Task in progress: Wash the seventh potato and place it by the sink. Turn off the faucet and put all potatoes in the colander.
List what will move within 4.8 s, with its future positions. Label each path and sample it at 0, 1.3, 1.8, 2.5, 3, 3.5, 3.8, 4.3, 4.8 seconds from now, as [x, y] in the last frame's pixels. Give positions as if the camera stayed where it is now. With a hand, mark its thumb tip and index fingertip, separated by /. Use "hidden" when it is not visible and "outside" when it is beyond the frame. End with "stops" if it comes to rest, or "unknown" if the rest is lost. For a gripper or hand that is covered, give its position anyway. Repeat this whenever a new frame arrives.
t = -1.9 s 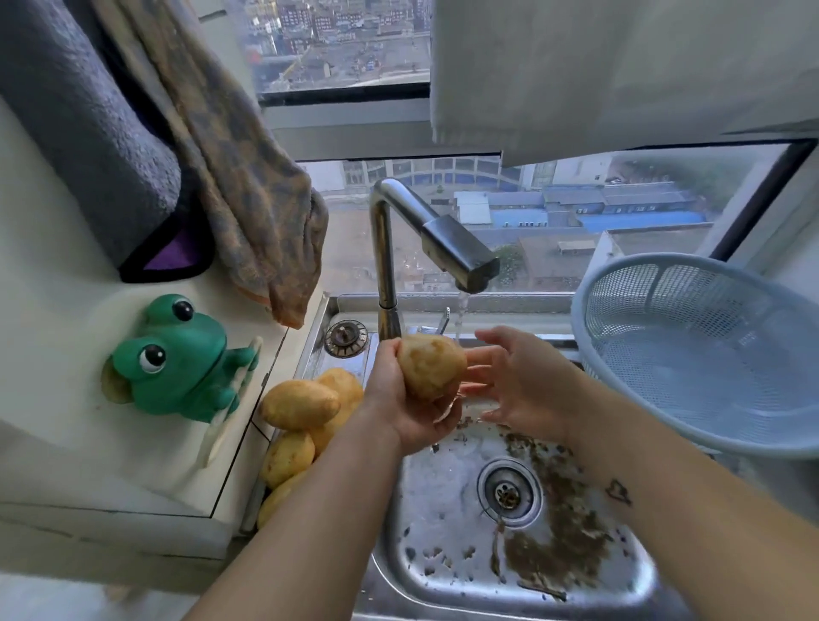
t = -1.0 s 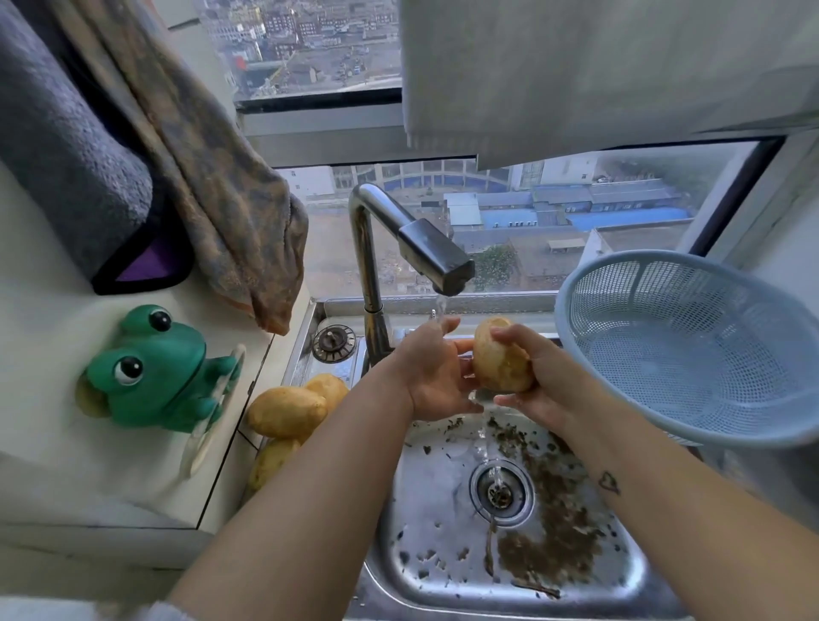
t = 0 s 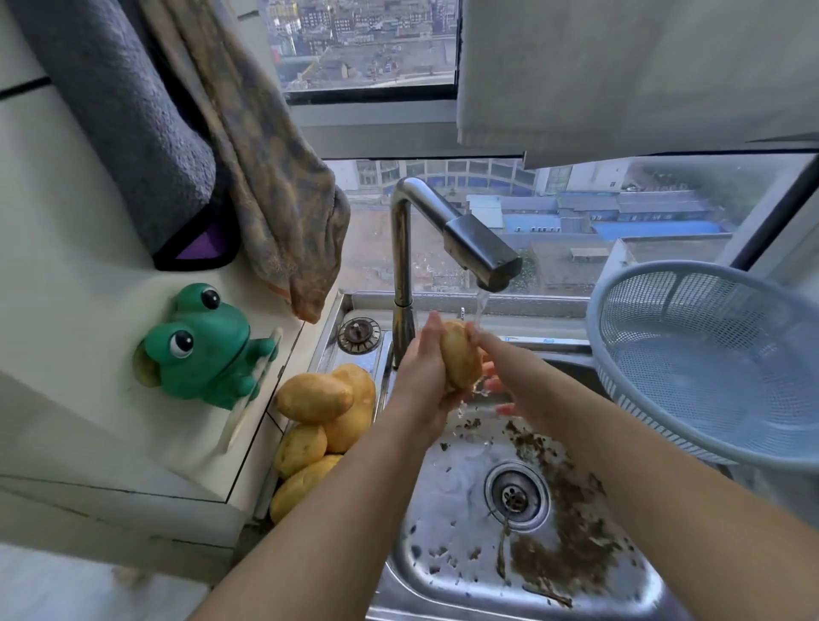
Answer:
blotchy oval potato: [459, 356] [463, 421] [339, 436] [297, 448] [309, 438] stops
chrome faucet lever: [461, 315] [461, 315] [461, 315] [461, 315] [461, 315] [461, 315] [449, 328] [440, 324] [448, 325]
left hand: [438, 311]/[464, 336] [457, 395]/[449, 388] [338, 461]/[321, 399] [319, 461]/[283, 404] [380, 447]/[393, 426] [474, 370]/[487, 368] [462, 375]/[478, 378] [440, 373]/[464, 377] [457, 364]/[482, 375]
right hand: [460, 324]/[449, 361] [448, 415]/[469, 393] [331, 415]/[364, 406] [304, 429]/[328, 418] [394, 418]/[390, 421] [470, 325]/[465, 335] [458, 310]/[444, 314] [441, 291]/[433, 301] [463, 304]/[449, 309]

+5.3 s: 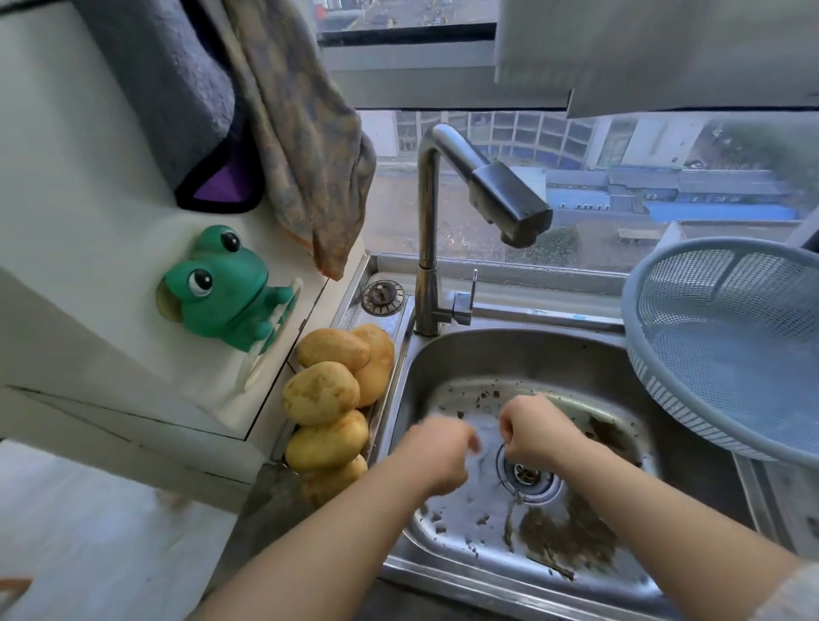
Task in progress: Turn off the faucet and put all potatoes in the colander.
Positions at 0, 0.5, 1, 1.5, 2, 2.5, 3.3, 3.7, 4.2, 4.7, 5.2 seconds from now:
blotchy oval potato: [320, 393] [320, 393] [332, 387] [379, 381] [700, 372] [740, 331] [750, 360] [728, 362] stops
smooth oval potato: [333, 348] [333, 348] [327, 344] [374, 323] [720, 330] [774, 398] [775, 412] [784, 419] stops
small yellow potato: [318, 398] [318, 398] [318, 398] [318, 398] [318, 398] [318, 398] [318, 398] [318, 398] [318, 398] [324, 393] [332, 387]
long yellow potato: [326, 442] [326, 442] [326, 442] [326, 442] [326, 442] [326, 442] [326, 442] [326, 442] [326, 442] [325, 447] [343, 428]
left hand: [452, 466]/[472, 453] [354, 399]/[362, 356] [353, 415]/[314, 351] [400, 408]/[370, 341] [714, 414]/[701, 327] [747, 354]/[728, 300] [756, 367]/[754, 319] [707, 318]/[712, 301] [424, 378]/[430, 354] [330, 408]/[313, 365] [337, 389]/[321, 359]
right hand: [519, 444]/[505, 448] [355, 359]/[368, 331] [314, 347]/[347, 329] [370, 330]/[396, 317] [712, 349]/[738, 338] [774, 414]/[779, 369] [803, 407]/[792, 387] [710, 354]/[712, 332] [435, 410]/[429, 388] [328, 478]/[326, 397] [359, 452]/[360, 389]

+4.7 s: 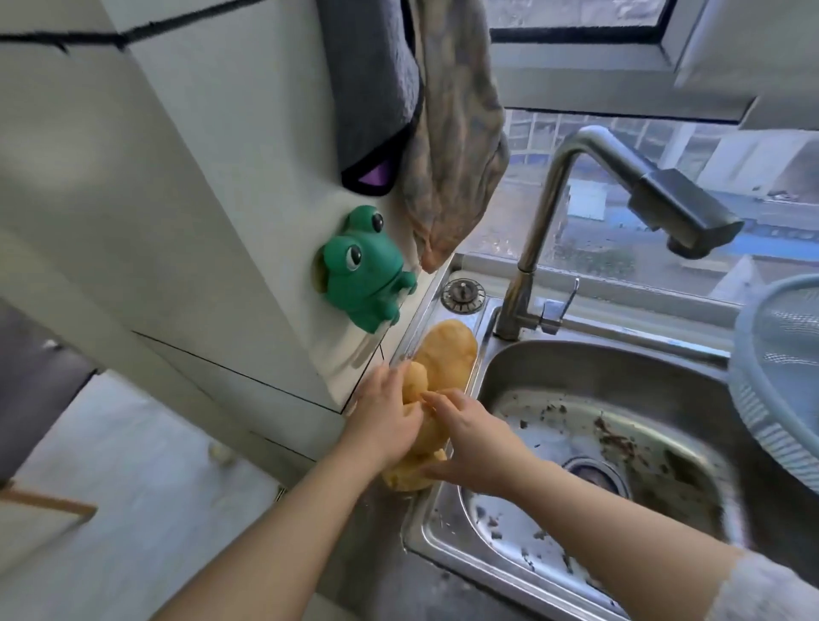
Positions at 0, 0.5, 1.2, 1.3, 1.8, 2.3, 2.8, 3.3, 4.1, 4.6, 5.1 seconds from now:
small yellow potato: [409, 382] [414, 377] [410, 416] [410, 416] [410, 416] [410, 416] [410, 416] [410, 416] [410, 416] [410, 416] [430, 420]
long yellow potato: [429, 433] [448, 418] [467, 428] [459, 433] [444, 436] [585, 374] outside outside outside stops
small roundish potato: [412, 472] [412, 472] [417, 461] [413, 487] [425, 517] [544, 457] outside outside outside stops
small brownish potato: hidden hidden hidden [423, 455] [414, 464] [539, 403] [783, 425] outside outside outside hidden
left hand: [418, 397]/[403, 352] [425, 379]/[408, 348] [436, 498]/[421, 439] [435, 526]/[430, 454] [445, 563]/[443, 489] [580, 514]/[573, 440] outside outside outside [542, 395]/[544, 379] [434, 436]/[426, 385]
right hand: [415, 464]/[415, 386] [447, 444]/[450, 383] [461, 430]/[456, 436] [454, 429]/[453, 439] [440, 420]/[435, 442] [580, 368]/[540, 382] outside outside outside [556, 400]/[567, 403] [469, 387]/[440, 348]

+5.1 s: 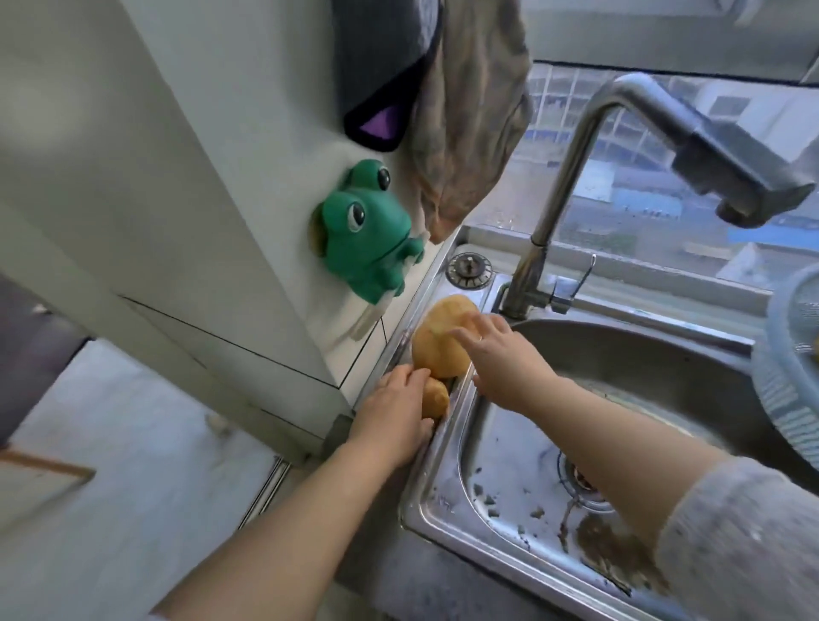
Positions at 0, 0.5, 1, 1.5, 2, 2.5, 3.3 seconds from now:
large broad potato: [444, 335] [440, 351] [527, 355] outside outside outside outside
small yellow potato: [431, 398] [432, 399] [479, 375] outside outside outside outside
left hand: [435, 415]/[428, 362] [425, 408]/[420, 360] [496, 394]/[471, 344] outside outside outside outside
right hand: [474, 365]/[444, 324] [455, 353]/[411, 317] [516, 394]/[534, 319] outside outside outside outside

